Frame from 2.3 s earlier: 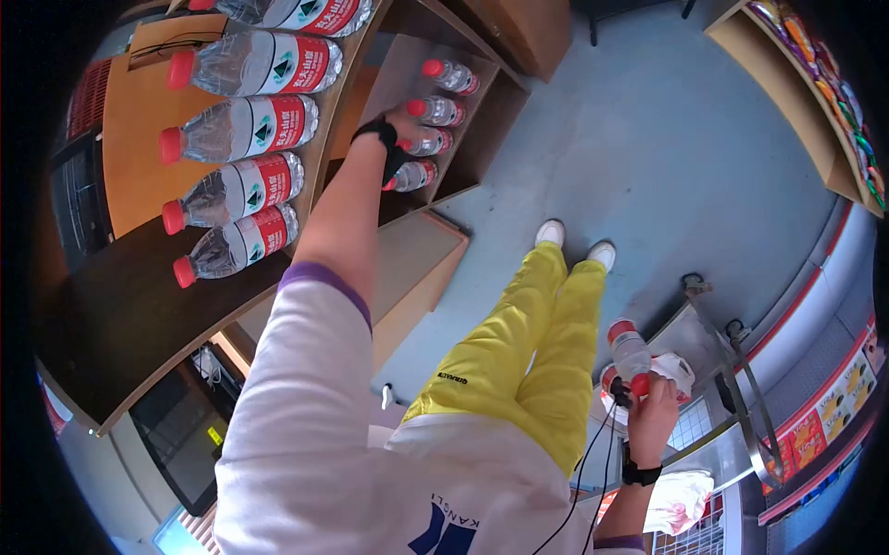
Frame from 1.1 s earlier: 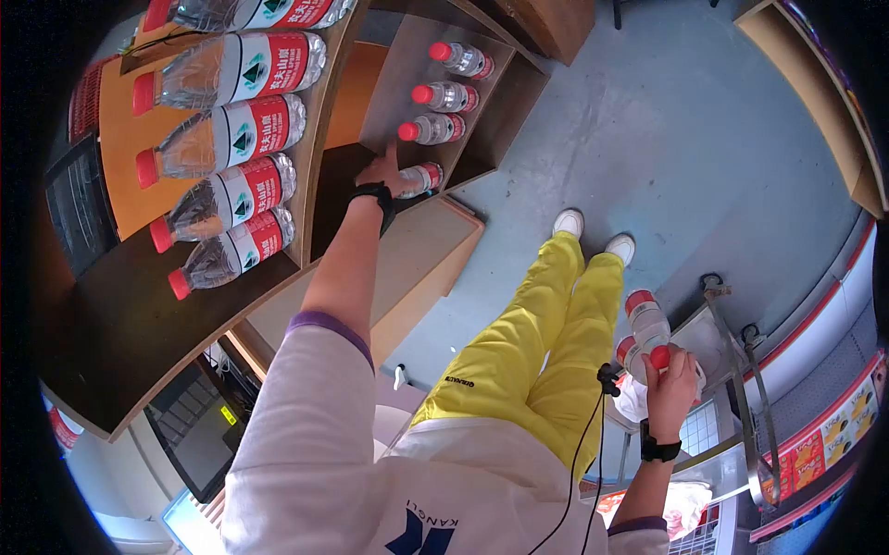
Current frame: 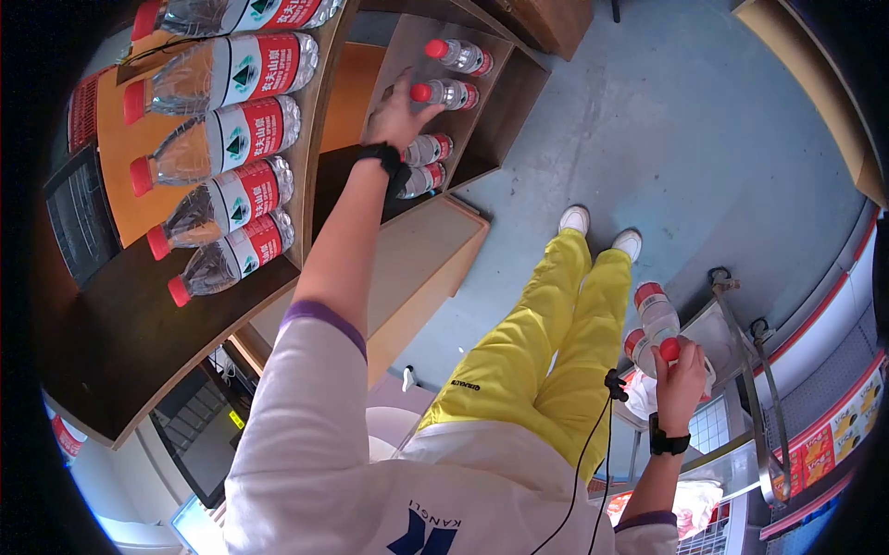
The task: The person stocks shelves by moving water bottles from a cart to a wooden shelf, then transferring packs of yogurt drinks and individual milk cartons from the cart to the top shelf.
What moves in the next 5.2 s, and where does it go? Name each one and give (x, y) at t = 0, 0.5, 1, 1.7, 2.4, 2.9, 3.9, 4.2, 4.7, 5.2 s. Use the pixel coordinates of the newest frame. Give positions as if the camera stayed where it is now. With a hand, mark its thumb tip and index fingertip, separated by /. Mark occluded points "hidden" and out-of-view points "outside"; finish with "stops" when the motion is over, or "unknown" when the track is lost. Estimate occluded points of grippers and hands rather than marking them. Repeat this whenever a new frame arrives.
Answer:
small red-capped water bottle: (447, 94) (434, 120) stops
small red-capped water bottle: (460, 55) (460, 55) (464, 57) (441, 94) stops
small red-capped water bottle: (658, 316) (657, 314) (658, 304) (666, 309) (663, 287) (653, 268) (464, 60) (455, 55) (464, 55) (457, 61)
small red-capped water bottle: (642, 351) (641, 348) (641, 338) (647, 341) hidden hidden (672, 314) (668, 303) stops
left hand: (434, 104)/(409, 70) (417, 127)/(413, 107) (455, 58)/(432, 29) (422, 98)/(419, 79) (652, 318)/(677, 296) (639, 300)/(657, 269) (447, 58)/(424, 46) (437, 53)/(415, 43) (446, 52)/(420, 46) (438, 57)/(410, 45)
right hand: (656, 352)/(678, 340) (655, 350)/(676, 339) (655, 340)/(677, 330) (662, 343)/(683, 332) (654, 323)/(676, 308) (642, 304)/(671, 276) (678, 320)/(696, 303) (675, 312)/(693, 294) stops

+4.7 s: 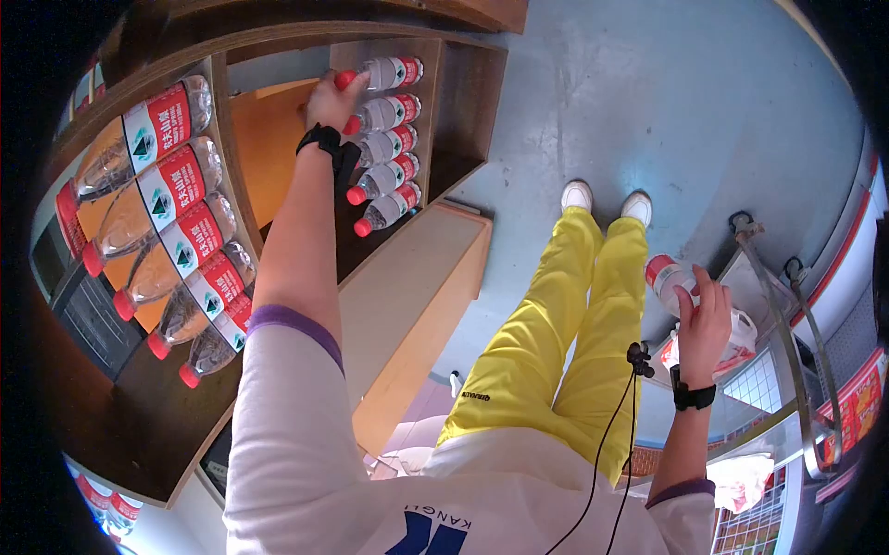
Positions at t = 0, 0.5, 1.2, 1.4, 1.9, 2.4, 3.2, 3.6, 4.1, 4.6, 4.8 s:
small red-capped water bottle: (671, 283) (674, 285) (659, 272) (643, 257) (574, 205) (359, 71) (284, 83) (336, 58) (370, 52) stops
left hand: (367, 76)/(344, 78) (362, 83)/(336, 80) (520, 176)/(526, 143) (649, 297)/(669, 254) (583, 226)/(565, 187) (340, 71)/(326, 71) (264, 86)/(255, 91) (317, 44)/(305, 65) (347, 42)/(340, 63) (350, 46)/(336, 63) (349, 47)/(324, 62)
right hand: (681, 290)/(696, 267) (684, 291)/(698, 270) (669, 280)/(681, 256) (657, 268)/(664, 243) (649, 270)/(670, 233) (680, 280)/(692, 253) (668, 279)/(675, 253) (663, 280)/(669, 254) (658, 275)/(662, 251) (669, 275)/(673, 252) (669, 278)/(673, 255)

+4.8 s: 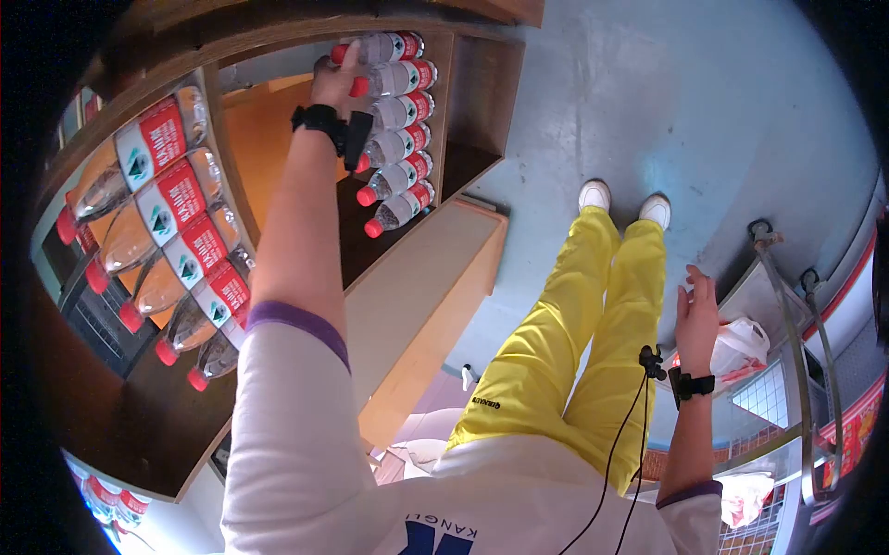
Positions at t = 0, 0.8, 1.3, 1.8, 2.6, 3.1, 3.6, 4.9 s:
stainless steel cart: (771, 372) (771, 372) (771, 372) (771, 372) (771, 372) (761, 383) (764, 382) (764, 389)
left hand: (356, 44)/(332, 58) (526, 395)/(532, 383) (523, 402)/(524, 394) (494, 429)/(491, 419) (545, 463)/(545, 453) (529, 450)/(529, 442) (557, 492)/(559, 490) outside
right hand: (685, 293)/(690, 269) (735, 372)/(738, 366) (683, 435)/(687, 431) (633, 492)/(638, 487) (645, 542)/(648, 541) (640, 519)/(642, 516) (633, 518)/(634, 515) (628, 532)/(630, 531)

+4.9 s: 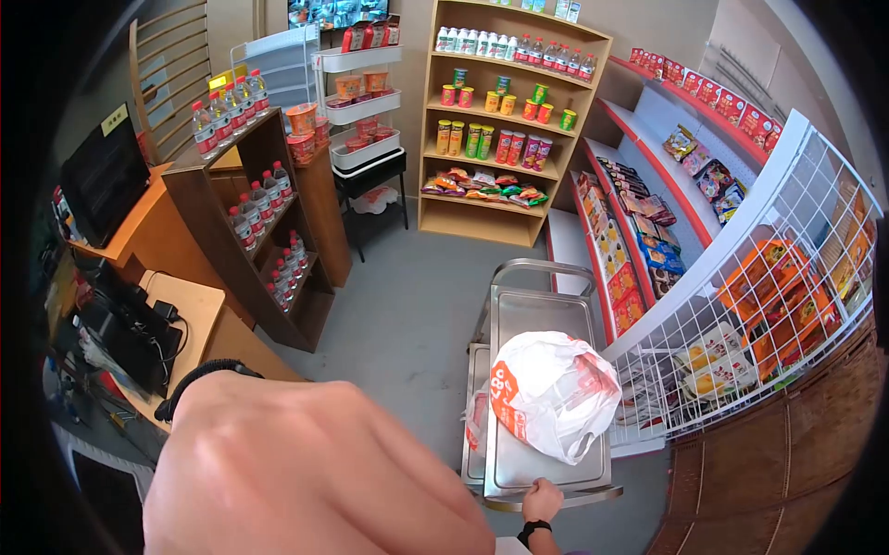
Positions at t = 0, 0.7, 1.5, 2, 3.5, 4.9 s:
stainless steel cart: (545, 388) (547, 390) (547, 385) (548, 381) (547, 366) (547, 357)
right hand: (534, 486)/(535, 485) (538, 485)/(538, 485) (541, 483)/(541, 482) (540, 482)/(540, 483) (544, 453)/(544, 454) (543, 452)/(543, 451)

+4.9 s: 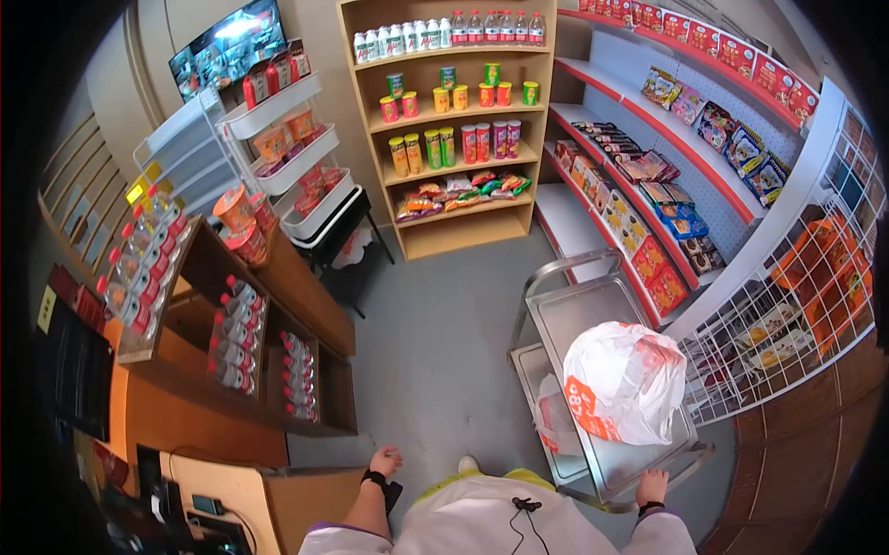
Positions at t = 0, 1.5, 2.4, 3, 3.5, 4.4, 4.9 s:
stainless steel cart: (611, 377) (568, 291) (533, 249) (539, 241) (544, 263) stops
pack of white AD yogurt drinks: (378, 44) (378, 44) (385, 37) (383, 44) (401, 62) (511, 182) (564, 209)
left hand: (399, 454)/(397, 451) (376, 264)/(375, 265) (374, 43)/(378, 22) (379, 45)/(378, 28) (393, 61)/(395, 46) (507, 166)/(518, 164) (476, 163)/(490, 150)
right hand: (644, 479)/(643, 478) (539, 258)/(540, 259) (506, 217)/(508, 221) (505, 215)/(513, 220) (499, 200)/(516, 215) (503, 180)/(521, 170) (560, 208)/(571, 201)

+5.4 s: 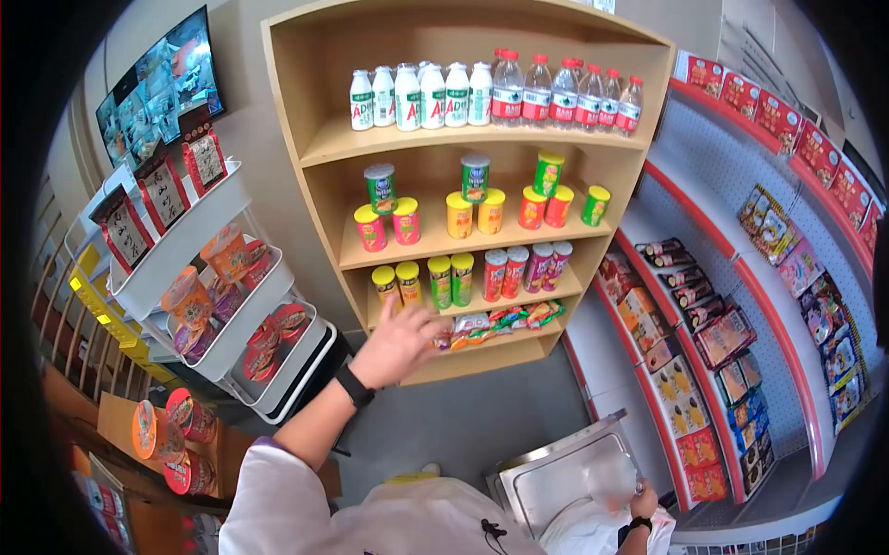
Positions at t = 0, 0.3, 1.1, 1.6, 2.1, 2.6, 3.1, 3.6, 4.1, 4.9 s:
pack of white AD yogurt drinks: (444, 97) (444, 97) (447, 97) (474, 158) (563, 435) (606, 481) (592, 476) stops
pack of white AD yogurt drinks: (378, 99) (378, 99) (378, 99) (378, 99) (378, 99) (378, 99) (378, 99) (378, 99) (397, 97) (445, 137)
left hand: (435, 353)/(447, 323) (418, 270)/(429, 233) (448, 103)/(444, 62) (462, 167)/(476, 131) (566, 435)/(600, 447) (523, 464)/(553, 448) (455, 336)/(469, 311) (372, 101)/(371, 59) (379, 108)/(376, 59) (416, 148)/(420, 108)
right hand: (624, 497)/(638, 483) (623, 499)/(642, 477) (574, 468)/(587, 454) (591, 434)/(611, 419) (575, 484)/(606, 461) (610, 508)/(625, 496) (602, 503)/(619, 488) (552, 430)/(570, 417) (535, 439)/(543, 433) (553, 412)/(567, 398)

